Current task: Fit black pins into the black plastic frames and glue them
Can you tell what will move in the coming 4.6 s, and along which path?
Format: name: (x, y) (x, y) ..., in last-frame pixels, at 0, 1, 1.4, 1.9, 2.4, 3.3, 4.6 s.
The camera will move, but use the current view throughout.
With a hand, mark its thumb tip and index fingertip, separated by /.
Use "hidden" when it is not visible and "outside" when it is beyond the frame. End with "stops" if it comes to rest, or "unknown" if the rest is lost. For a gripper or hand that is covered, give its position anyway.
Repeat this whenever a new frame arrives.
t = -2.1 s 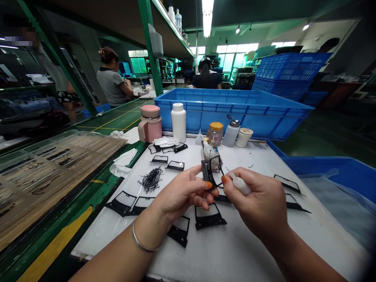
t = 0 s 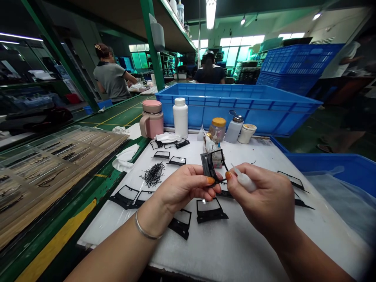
black plastic window frame: (214, 167) (214, 166) (213, 167) (212, 166) (211, 166) (212, 166) (221, 171)
small white glue bottle: (245, 181) (247, 179) (244, 180) (245, 181) (244, 180) (246, 174) (251, 164)
left hand: (217, 180)/(223, 179) (216, 179)/(224, 175) (218, 174)/(222, 178) (218, 174)/(221, 178) (216, 175)/(221, 179) (218, 173)/(223, 178) (209, 173)/(220, 168)
right hand: (230, 175)/(230, 182) (231, 174)/(231, 182) (228, 174)/(228, 183) (227, 174)/(228, 181) (226, 174)/(228, 181) (227, 171)/(230, 183) (236, 162)/(241, 176)

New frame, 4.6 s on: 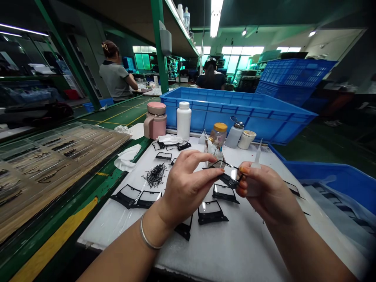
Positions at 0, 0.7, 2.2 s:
black plastic window frame: (226, 174) (226, 175) (219, 179)
left hand: (214, 175)/(226, 171) (213, 176)/(226, 171) (219, 176)/(218, 173)
right hand: (240, 167)/(244, 179) (236, 170)/(240, 181) (229, 170)/(235, 185)

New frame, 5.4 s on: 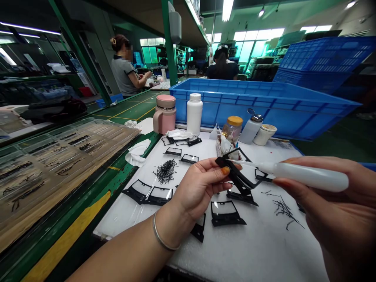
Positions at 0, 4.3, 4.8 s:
black plastic window frame: (236, 170) (231, 163) (230, 162)
left hand: (231, 169)/(230, 168) (224, 163)/(223, 159) (222, 163)/(220, 159)

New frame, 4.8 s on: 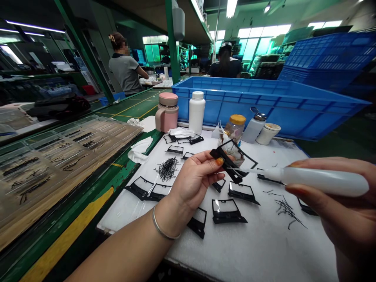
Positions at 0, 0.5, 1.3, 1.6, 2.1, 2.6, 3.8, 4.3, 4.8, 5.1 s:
black plastic window frame: (233, 160) (215, 145) (235, 160) (237, 160) (257, 184) (260, 187) (254, 185) (254, 191) (253, 191) (254, 187)
small white glue bottle: hidden (288, 196) hidden hidden hidden hidden (257, 162) stops
left hand: (224, 161)/(223, 157) (207, 149)/(205, 142) (229, 159)/(226, 156) (230, 159)/(230, 155) (226, 193)/(256, 186) (237, 168)/(237, 149) (249, 185)/(241, 172) (252, 194)/(244, 188) (254, 197)/(245, 188) (252, 193)/(244, 186)

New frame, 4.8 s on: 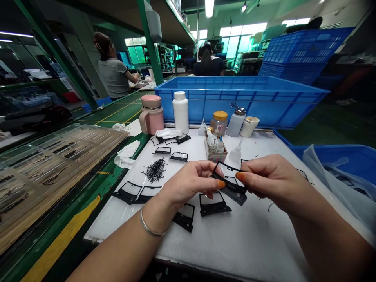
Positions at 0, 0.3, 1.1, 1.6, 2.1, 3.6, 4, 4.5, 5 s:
black plastic window frame: (229, 180) (229, 177) (230, 178) (230, 179) (229, 179) (232, 176) (235, 175) (232, 168) (232, 167)
left hand: (229, 186)/(224, 179) (228, 183)/(223, 178) (228, 182)/(224, 177) (228, 183)/(224, 177) (227, 181)/(224, 176) (227, 178)/(225, 176) (227, 173)/(227, 174) (222, 179)/(236, 167) (226, 179)/(236, 164)
right hand: (237, 176)/(259, 194) (235, 171)/(260, 190) (236, 171)/(261, 188) (235, 172)/(260, 188) (235, 172)/(262, 190) (236, 167)/(258, 185) (239, 163)/(257, 180) (235, 157)/(248, 175) (236, 155)/(249, 176)

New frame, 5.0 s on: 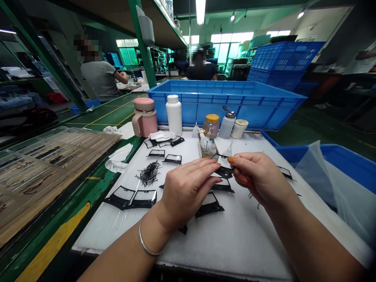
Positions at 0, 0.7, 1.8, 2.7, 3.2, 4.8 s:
black plastic window frame: (223, 168) (208, 159) (216, 168) (214, 163) (196, 145) (210, 158)
translucent foam sheet: (335, 188) (335, 188) (335, 188) outside (355, 220) (355, 220)
left hand: (217, 179)/(227, 165) (204, 158)/(205, 162) (209, 163)/(206, 163) (207, 162)/(202, 160) (188, 149)/(185, 147) (200, 156)/(199, 155)
right hand: (226, 157)/(239, 176) (220, 157)/(219, 165) (227, 165)/(240, 181) (351, 196)/(353, 193) (217, 146)/(216, 141) (258, 135)/(254, 131)

